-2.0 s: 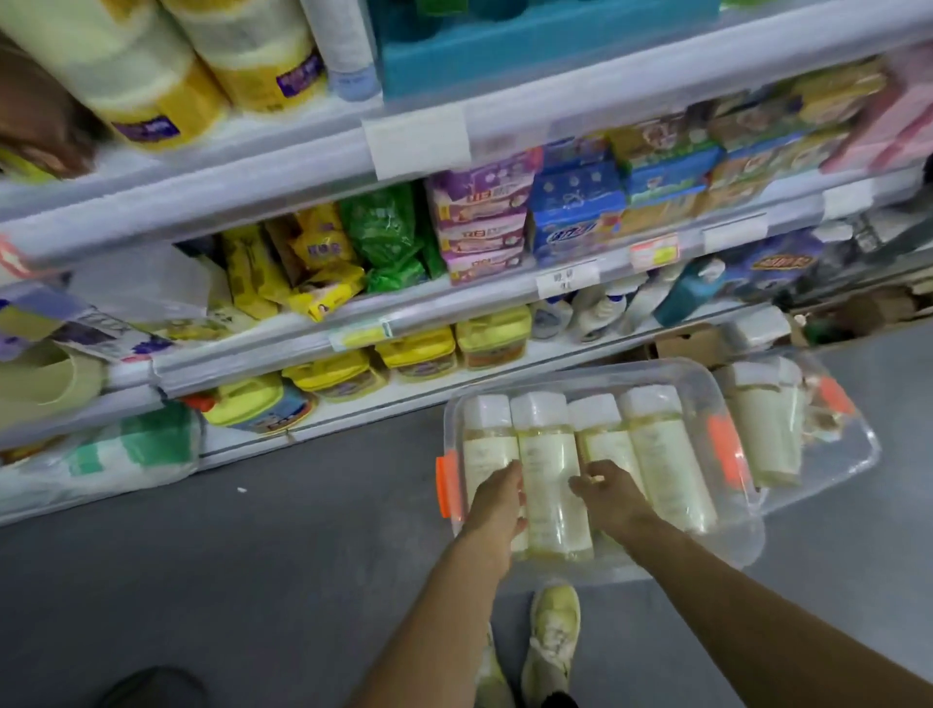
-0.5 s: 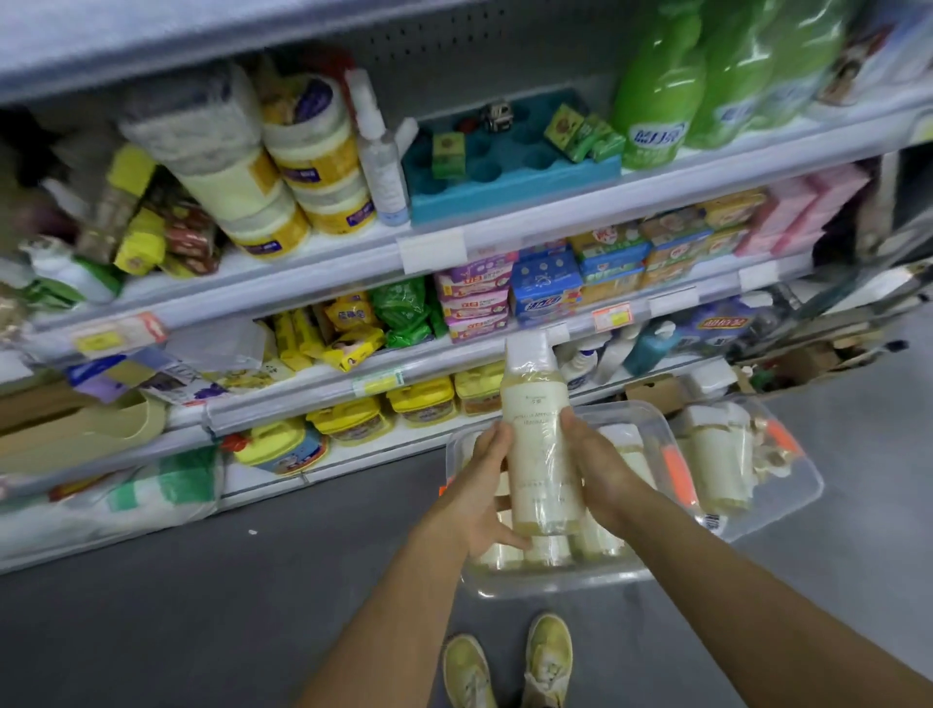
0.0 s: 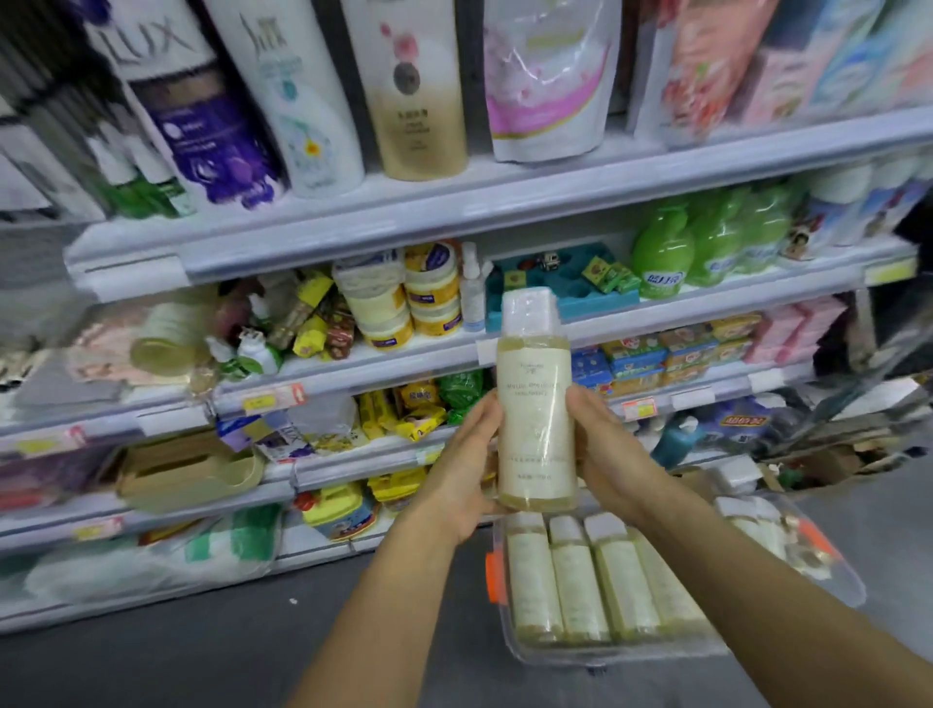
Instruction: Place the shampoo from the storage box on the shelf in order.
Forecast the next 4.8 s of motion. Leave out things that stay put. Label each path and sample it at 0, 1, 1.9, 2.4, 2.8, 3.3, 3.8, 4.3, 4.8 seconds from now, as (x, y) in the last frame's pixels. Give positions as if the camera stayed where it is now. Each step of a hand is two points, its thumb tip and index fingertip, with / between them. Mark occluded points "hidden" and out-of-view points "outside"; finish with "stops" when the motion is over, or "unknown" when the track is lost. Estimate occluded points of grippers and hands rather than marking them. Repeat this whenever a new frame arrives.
pale yellow shampoo bottle with white cap: (535, 401) (388, 215) outside hidden outside outside outside outside outside
left hand: (502, 400)/(510, 388) (360, 241)/(367, 217) outside unknown
right hand: (566, 389)/(542, 389) (446, 191)/(419, 198) outside unknown

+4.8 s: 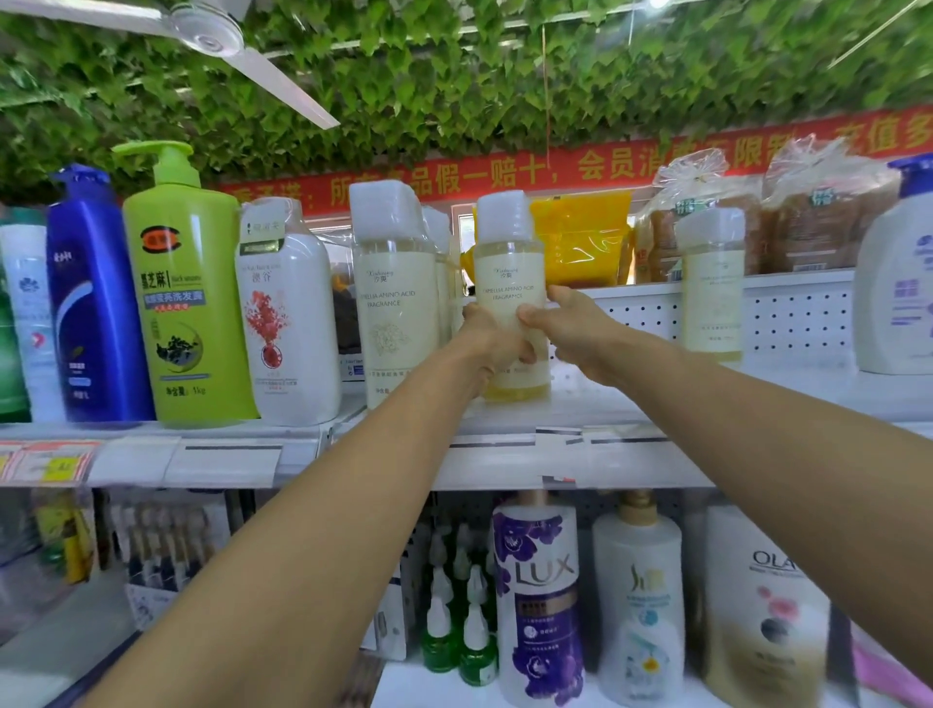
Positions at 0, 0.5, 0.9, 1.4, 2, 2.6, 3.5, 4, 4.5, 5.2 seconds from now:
pale yellow shampoo bottle with white cap: (510, 296) (586, 396) stops
left hand: (533, 359)/(498, 319) (621, 383)/(607, 355) (862, 701)/(855, 663) outside outside outside outside outside outside outside
right hand: (520, 308)/(528, 295) (719, 377)/(688, 359) outside/(900, 689) outside outside outside outside outside outside outside

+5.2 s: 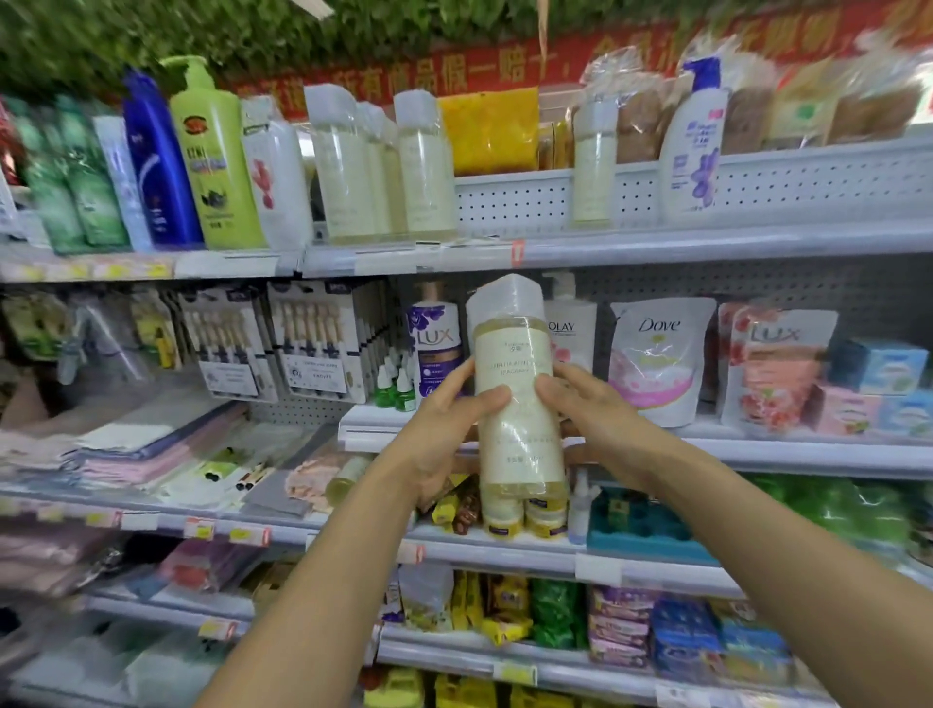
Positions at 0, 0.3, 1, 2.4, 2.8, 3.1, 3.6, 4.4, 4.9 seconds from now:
pale yellow shampoo bottle with white cap: (518, 388) (483, 347) (392, 215) (411, 166) (413, 166) (416, 169) (420, 172) (423, 189) (423, 189)
left hand: (510, 393)/(496, 357) (476, 348)/(465, 311) (381, 215)/(387, 201) (439, 210)/(386, 145) (435, 213)/(391, 152) (438, 215)/(393, 160) (442, 217)/(398, 165) (443, 218)/(445, 204) (543, 379)/(549, 371)
right hand: (534, 377)/(525, 367) (503, 340)/(497, 324) (395, 206)/(405, 194) (410, 174)/(421, 161) (411, 175)/(425, 167) (414, 175)/(428, 169) (417, 179)/(431, 175) (514, 211)/(498, 221) (594, 369)/(582, 374)

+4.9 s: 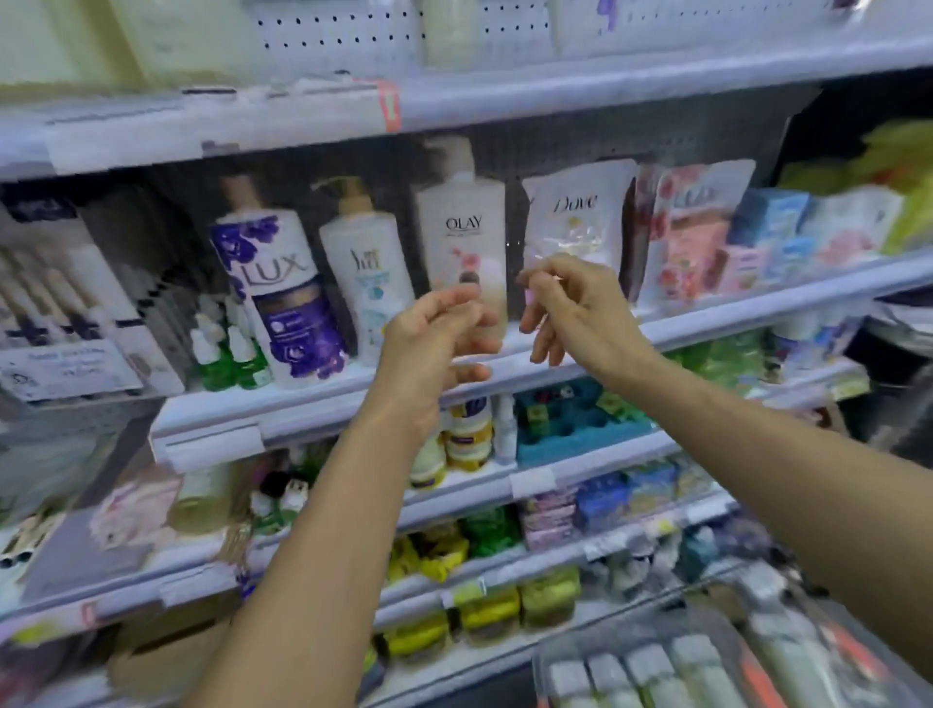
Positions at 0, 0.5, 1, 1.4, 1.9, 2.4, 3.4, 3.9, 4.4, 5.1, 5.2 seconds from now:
pale yellow shampoo bottle with white cap: (573, 691) (573, 691) (573, 691) (573, 691) outside outside (607, 690) (619, 658) (638, 599) (558, 497) (520, 475)
left hand: (475, 308)/(482, 296) (542, 522)/(550, 517) (592, 678)/(599, 677) outside outside (575, 686)/(548, 699) (582, 658)/(570, 659) (570, 583)/(558, 601) (601, 573)/(592, 564) (542, 497)/(517, 474) (508, 478)/(480, 450)
right hand: (538, 279)/(520, 289) (595, 499)/(586, 496) (657, 691)/(655, 689) outside outside/(621, 692) (592, 704)/(578, 656) (606, 669)/(592, 690) (619, 631)/(591, 666) (633, 561)/(597, 591) (555, 454)/(534, 477) (523, 440)/(501, 456)

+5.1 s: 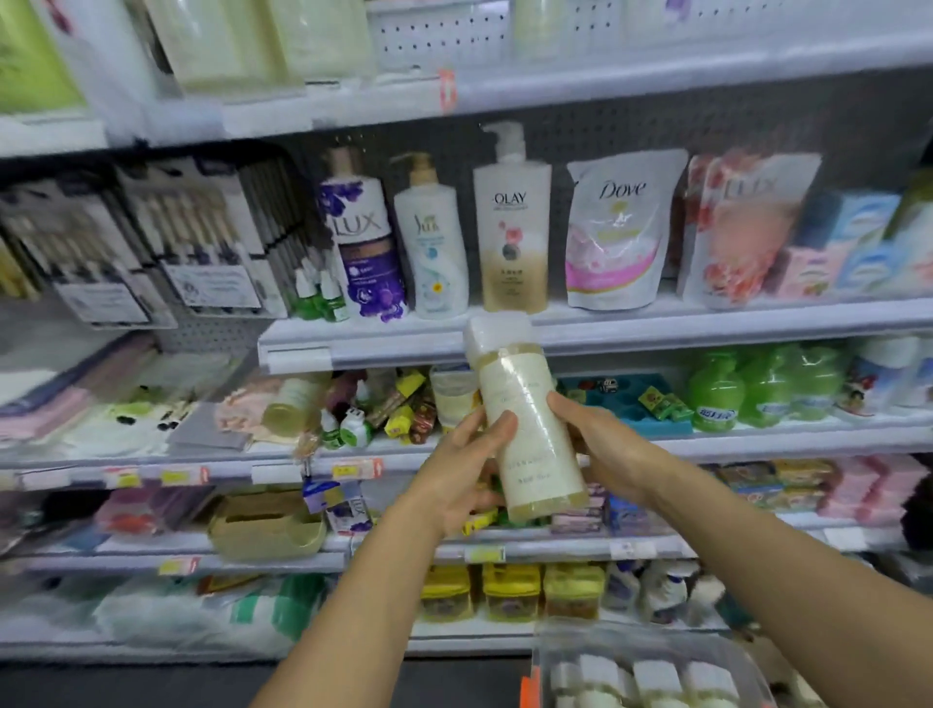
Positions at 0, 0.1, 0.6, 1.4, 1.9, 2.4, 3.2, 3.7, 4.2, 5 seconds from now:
pale yellow shampoo bottle with white cap: (526, 418) (496, 390) (349, 276) (182, 77) outside outside outside outside outside outside
left hand: (519, 422)/(514, 411) (487, 394)/(483, 382) (340, 282)/(355, 262) (171, 86)/(197, 68) outside outside (291, 7)/outside outside (316, 18)/outside (312, 27)/outside
right hand: (547, 397)/(528, 417) (514, 374)/(498, 389) (358, 277)/(380, 277) (181, 84)/(235, 86) outside outside outside outside outside outside

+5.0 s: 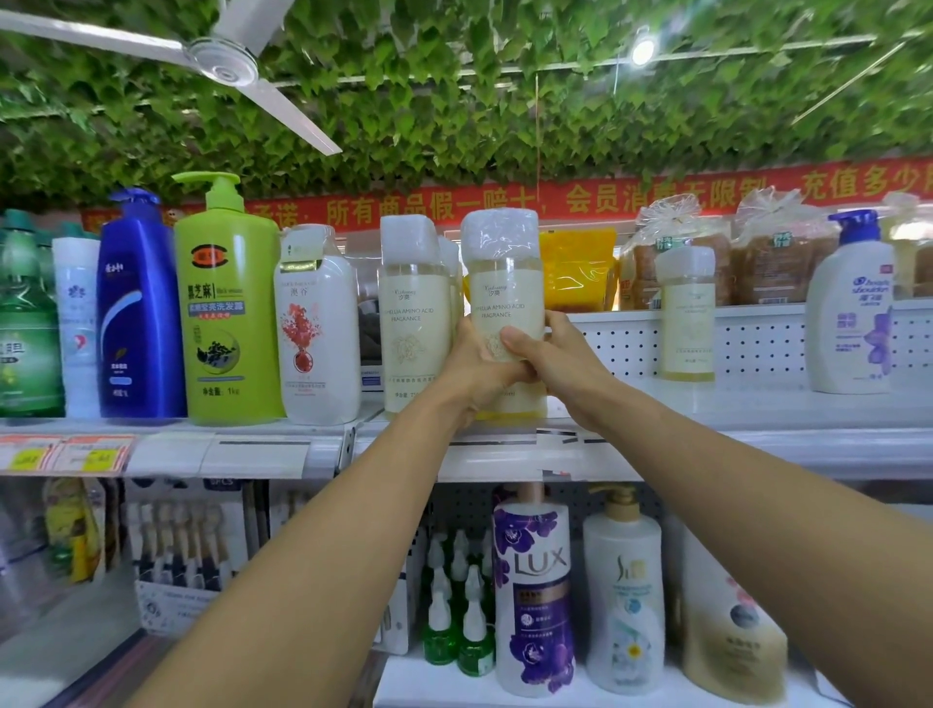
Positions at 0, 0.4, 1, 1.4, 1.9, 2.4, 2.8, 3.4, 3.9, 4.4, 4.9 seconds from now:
left hand: (542, 378)/(509, 325) (519, 385)/(482, 328) (473, 556)/(474, 542) outside outside outside outside outside outside outside outside
right hand: (501, 328)/(522, 315) (541, 320)/(539, 308) (589, 527)/(561, 523) outside outside outside outside outside outside outside outside

